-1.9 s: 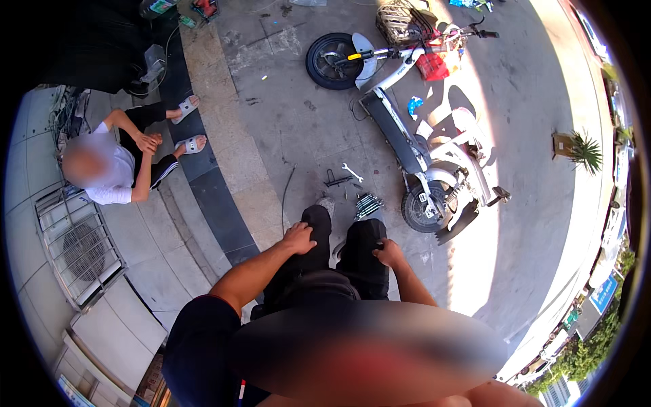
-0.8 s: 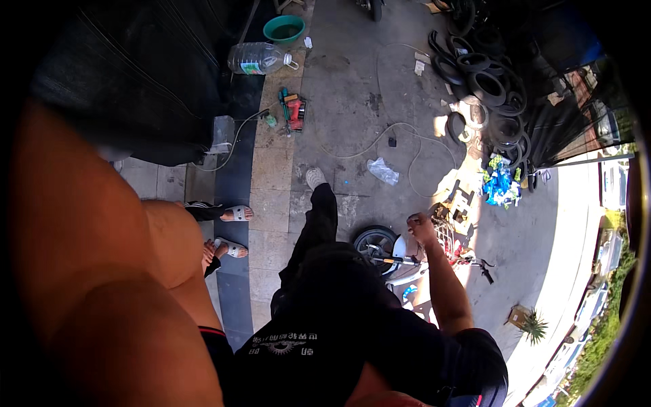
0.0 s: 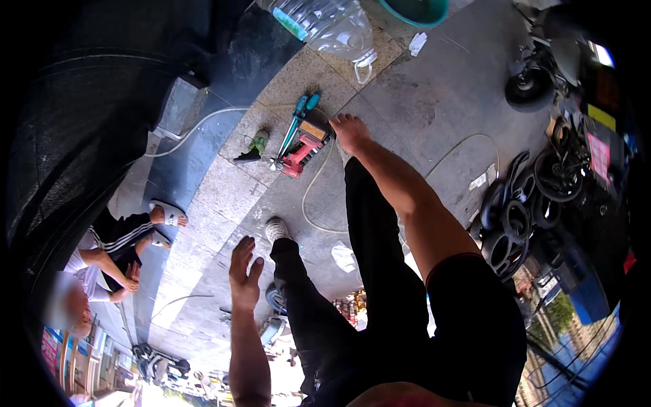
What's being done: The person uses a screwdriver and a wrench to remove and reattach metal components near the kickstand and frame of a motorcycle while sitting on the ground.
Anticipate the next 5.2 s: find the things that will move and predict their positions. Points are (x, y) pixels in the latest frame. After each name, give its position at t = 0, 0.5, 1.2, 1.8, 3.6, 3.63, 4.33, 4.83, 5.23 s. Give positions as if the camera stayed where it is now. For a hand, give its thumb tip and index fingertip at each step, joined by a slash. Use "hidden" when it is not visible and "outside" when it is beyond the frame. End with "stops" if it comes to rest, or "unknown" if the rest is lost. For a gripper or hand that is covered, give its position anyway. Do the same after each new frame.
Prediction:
teal-handled pry bar: (292, 124) (279, 119) (283, 334) (231, 385) (233, 317) (234, 317) (236, 343) stops
teal-handled pry bar: (300, 121) (285, 120) (285, 340) (233, 383) (220, 311) (221, 309) (219, 329) stops
left hand: (263, 269)/(249, 247) (356, 294)/(339, 288) (288, 324)/(293, 311) (254, 388)/(253, 380) (235, 310)/(232, 309) (236, 308)/(234, 306) (245, 333)/(246, 330) (232, 340)/(233, 336) (233, 340)/(234, 337)
right hand: (339, 133)/(333, 122) (306, 89)/(293, 88) (337, 321)/(320, 306) (237, 387)/(229, 381) (225, 324)/(222, 321) (226, 323)/(224, 321) (229, 350)/(233, 350) (223, 341)/(230, 343) (222, 343)/(229, 344)

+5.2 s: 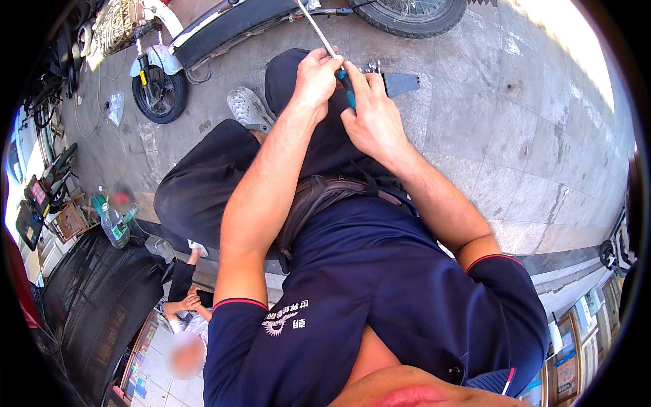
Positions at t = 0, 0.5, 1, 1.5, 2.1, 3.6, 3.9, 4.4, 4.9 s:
teal-handled pry bar: (329, 49) (359, 44) (328, 43) (348, 45) (313, 50) (300, 42) (299, 43) (294, 38) (298, 42)
left hand: (339, 57)/(340, 52) (245, 64)/(248, 58) (243, 95)/(245, 91) (275, 93)/(276, 86) (296, 85)/(296, 80) (284, 83)/(280, 80) (283, 82)/(280, 81) (280, 81)/(278, 80) (268, 86)/(267, 83)
right hand: (353, 107)/(353, 70) (375, 75)/(378, 60) (336, 71)/(342, 59) (362, 88)/(366, 67) (309, 89)/(321, 70) (293, 83)/(307, 62) (290, 91)/(303, 67) (286, 83)/(298, 61) (292, 84)/(304, 60)

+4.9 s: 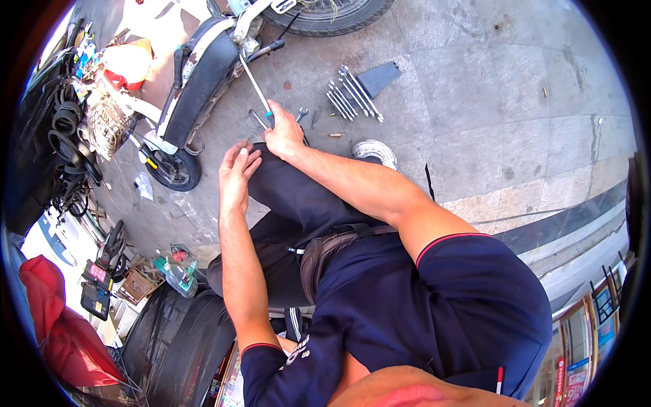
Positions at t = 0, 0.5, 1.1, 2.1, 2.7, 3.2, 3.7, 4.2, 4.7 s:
teal-handled pry bar: (257, 90) (272, 91) (288, 76) (281, 81) (280, 69) (281, 75) (279, 75) (278, 82) (272, 89)
worn old kickstand: (267, 49) (267, 49) (267, 49) (275, 68) (263, 76) (263, 77) (269, 74) (262, 81) (262, 81)
left hand: (244, 150)/(245, 143) (221, 157)/(225, 148) (260, 90)/(279, 89) (255, 55)/(274, 53) (256, 56)/(269, 52) (261, 54)/(272, 52) (260, 52)/(248, 57) (250, 58)/(246, 55) (250, 57)/(247, 55)
right hand: (270, 131)/(272, 102) (275, 123)/(276, 95) (289, 93)/(294, 90) (283, 95)/(291, 91) (289, 92)/(294, 84) (286, 96)/(296, 90) (286, 96)/(292, 92) (279, 100)/(287, 97) (271, 104)/(280, 105)

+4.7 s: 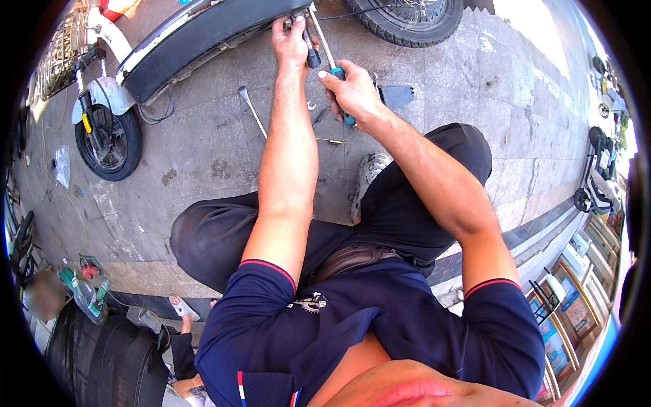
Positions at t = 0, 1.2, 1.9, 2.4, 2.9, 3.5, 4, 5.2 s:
teal-handled pry bar: (330, 59) (332, 55) (341, 52) (348, 44) (344, 45) (347, 54) (409, 80) hidden
worn old kickstand: (309, 48) (311, 45) (290, 39) (292, 33) (302, 43) (321, 122) (331, 169) (335, 168)
glossy black kickstand with wire loop: (301, 149) (301, 149) (301, 149) (301, 149) (301, 149) (301, 149) (301, 149) (241, 122)
left hand: (303, 18)/(295, 15) (298, 18)/(304, 21) (274, 21)/(288, 20) (266, 19)/(291, 28) (268, 18)/(291, 29) (301, 105)/(294, 117) (331, 147)/(322, 149) (213, 103)/(203, 117)
right hand: (320, 75)/(326, 81) (320, 69)/(325, 74) (313, 70)/(319, 78) (300, 67)/(305, 74) (305, 68)/(310, 70) (324, 73)/(333, 72) (443, 102)/(443, 96) (271, 142)/(248, 116)

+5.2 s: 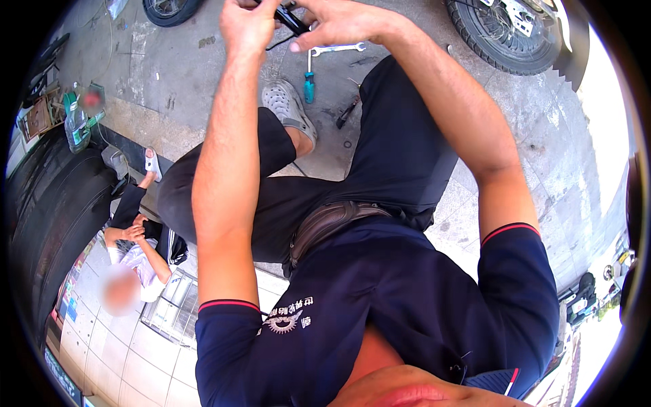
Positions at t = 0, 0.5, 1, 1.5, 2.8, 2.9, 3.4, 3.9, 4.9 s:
glossy black kickstand with wire loop: (290, 20) (361, 21) (401, 10) (385, 8) outside outside outside outside outside
left hand: outside/(260, 0) outside outside outside outside outside outside outside outside
right hand: (300, 43)/(296, 16) (372, 34)/(337, 32) (382, 87)/(381, 78) (375, 80)/(376, 73) outside outside outside outside outside

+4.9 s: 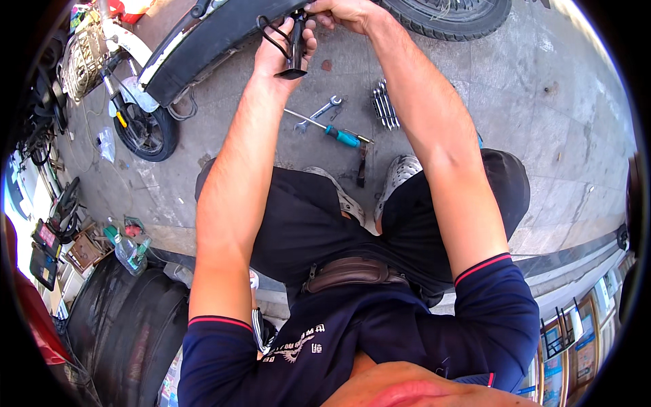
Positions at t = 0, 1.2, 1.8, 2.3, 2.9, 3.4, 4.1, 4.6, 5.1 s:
teal-handled pry bar: hidden (445, 86) (409, 56) (386, 34) (325, 51) (329, 50) (365, 56) (372, 55) (344, 56)
glossy black kickstand with wire loop: (295, 46) (296, 46) (291, 46) (294, 46) (288, 45) (283, 48) (271, 51) stops
left hand: (290, 21)/(302, 18) (291, 13)/(306, 12) (290, 14)/(305, 9) (291, 14)/(305, 9) (288, 13)/(303, 11) (286, 12)/(300, 10) (278, 13)/(295, 9) stops
right hand: (307, 8)/(299, 6) (471, 128)/(477, 118) (451, 117)/(448, 120) (406, 66)/(411, 81) (327, 98)/(337, 100) (322, 99)/(331, 102) (319, 104)/(331, 99) (321, 102)/(326, 75) (309, 112)/(312, 85)

